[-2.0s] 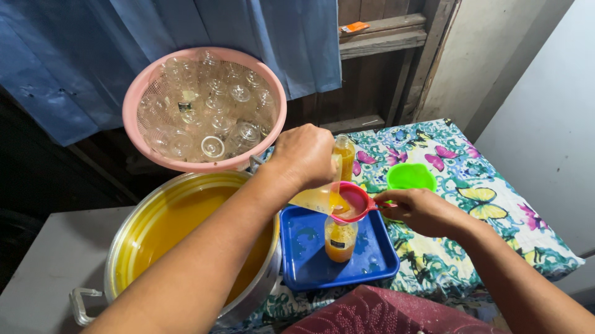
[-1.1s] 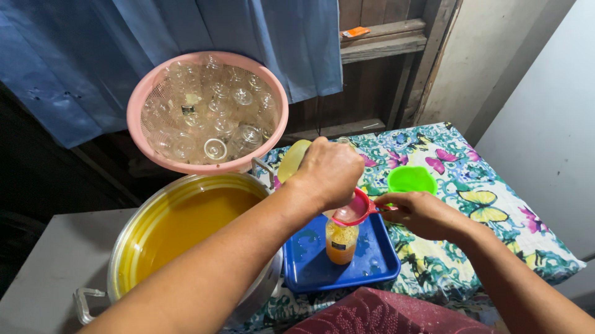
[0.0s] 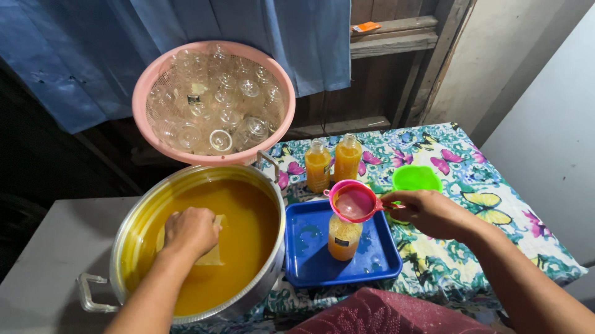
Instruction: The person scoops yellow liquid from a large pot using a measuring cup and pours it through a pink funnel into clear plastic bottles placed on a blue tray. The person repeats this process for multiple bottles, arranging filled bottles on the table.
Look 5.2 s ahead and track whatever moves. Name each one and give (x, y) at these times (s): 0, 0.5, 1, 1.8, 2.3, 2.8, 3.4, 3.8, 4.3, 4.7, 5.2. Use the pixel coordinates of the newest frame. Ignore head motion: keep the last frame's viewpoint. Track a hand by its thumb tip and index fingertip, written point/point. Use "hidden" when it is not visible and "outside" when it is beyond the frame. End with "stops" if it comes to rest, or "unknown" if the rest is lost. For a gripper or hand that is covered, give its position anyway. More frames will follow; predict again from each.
translucent measuring cup: (197, 243) (236, 215) (301, 187) (333, 177) (315, 158) (321, 180) (185, 229) (220, 244) (247, 208) (295, 188) (311, 188)
left hand: (219, 226)/(210, 226) (230, 190)/(221, 200) (311, 161)/(293, 163) (344, 162)/(339, 158) (354, 177)/(356, 176) (327, 158)/(317, 159) (205, 211)/(196, 212) (227, 217)/(220, 222) (233, 186)/(227, 195) (291, 162)/(281, 169) (325, 163)/(312, 163)

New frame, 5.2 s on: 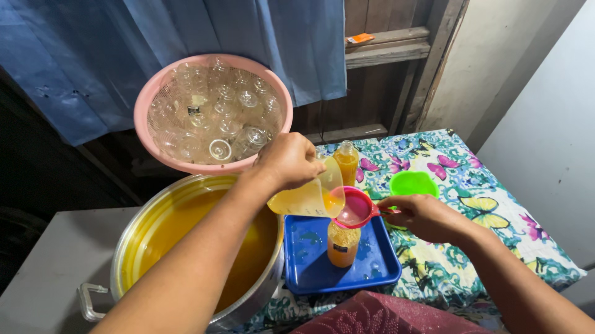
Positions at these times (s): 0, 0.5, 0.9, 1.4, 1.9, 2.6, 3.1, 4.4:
translucent measuring cup: (309, 192) (310, 193) (310, 194) (311, 193) (313, 192) (276, 194) (231, 204) (247, 206)
pink funnel with red strainer: (351, 207) (351, 207) (349, 207) (350, 207) (350, 206) (349, 205) (360, 189) (359, 225)
left hand: (321, 167)/(309, 167) (325, 167)/(314, 167) (324, 167)/(317, 167) (326, 167)/(320, 167) (328, 167)/(321, 165) (254, 170)/(253, 177) (205, 188)/(205, 198) (226, 188)/(227, 198)
right hand: (384, 219)/(380, 209) (381, 219)/(378, 208) (381, 219)/(377, 209) (379, 219)/(376, 208) (380, 219)/(376, 208) (377, 209)/(375, 197) (380, 185)/(376, 184) (348, 211)/(355, 202)

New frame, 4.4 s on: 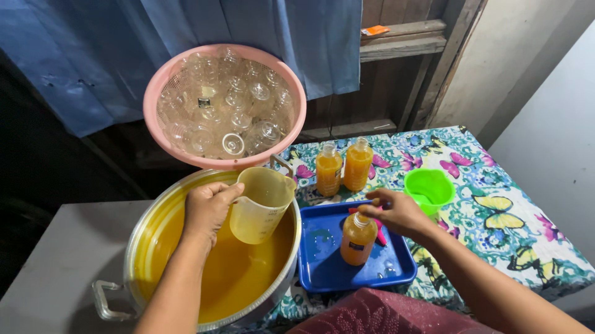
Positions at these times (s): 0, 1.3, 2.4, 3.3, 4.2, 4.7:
clear plastic bottle with black label: (358, 238) (394, 163) (381, 170) stops
green plastic jug: (428, 192) (428, 192) (427, 196) (429, 227) (431, 232) (431, 232)
left hand: (240, 186)/(241, 197) (239, 177)/(238, 189) (247, 176)/(245, 189) stops
right hand: (362, 210)/(368, 201) (393, 145)/(405, 139) (421, 219)/(430, 216) (439, 232)/(456, 234) (325, 158)/(316, 145) (366, 150)/(349, 145)

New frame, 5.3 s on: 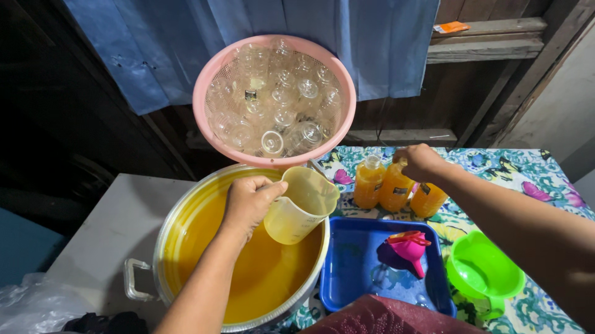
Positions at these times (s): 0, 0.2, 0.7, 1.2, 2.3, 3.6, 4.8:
translucent measuring cup: (300, 205) (299, 204) (299, 206) (287, 204) (256, 203) (271, 218) (275, 215)
clear plastic bottle: (306, 136) (306, 136) (306, 136) (306, 136) (344, 130) (383, 255) (378, 262)
left hand: (284, 185)/(279, 199) (283, 183)/(277, 200) (282, 185)/(273, 202) (269, 183)/(264, 199) (235, 186)/(235, 197) (251, 196)/(246, 211) (255, 193)/(252, 207)
right hand: (403, 173)/(395, 160) (414, 172)/(416, 145) (441, 171)/(426, 161) (382, 147)/(380, 136) (380, 121)/(367, 123) (387, 278)/(406, 254) (430, 239)/(427, 236)

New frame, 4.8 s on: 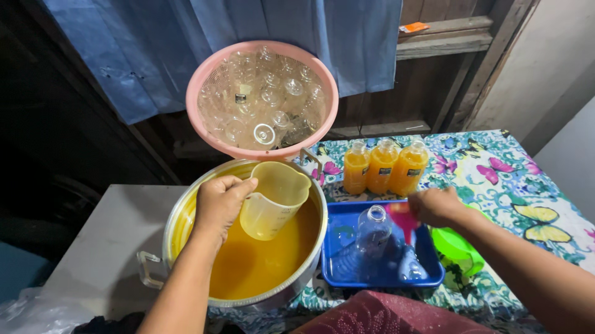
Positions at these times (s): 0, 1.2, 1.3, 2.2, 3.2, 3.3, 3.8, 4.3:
translucent measuring cup: (274, 200) (267, 208) (261, 210) (273, 235) (307, 184) (312, 183) (329, 186) (331, 189)
pink funnel with red strainer: (403, 215) (383, 198) stops
left hand: (254, 182)/(253, 195) (255, 190)/(247, 199) (254, 195)/(243, 205) (269, 225)/(261, 234) (286, 165)/(286, 174) (294, 161)/(294, 171) (324, 162)/(314, 168) (328, 165)/(316, 169)
right hand: (417, 214)/(414, 211) (412, 222)/(409, 185) (411, 222)/(411, 186) (414, 217)/(413, 203) (408, 214)/(405, 203) stops

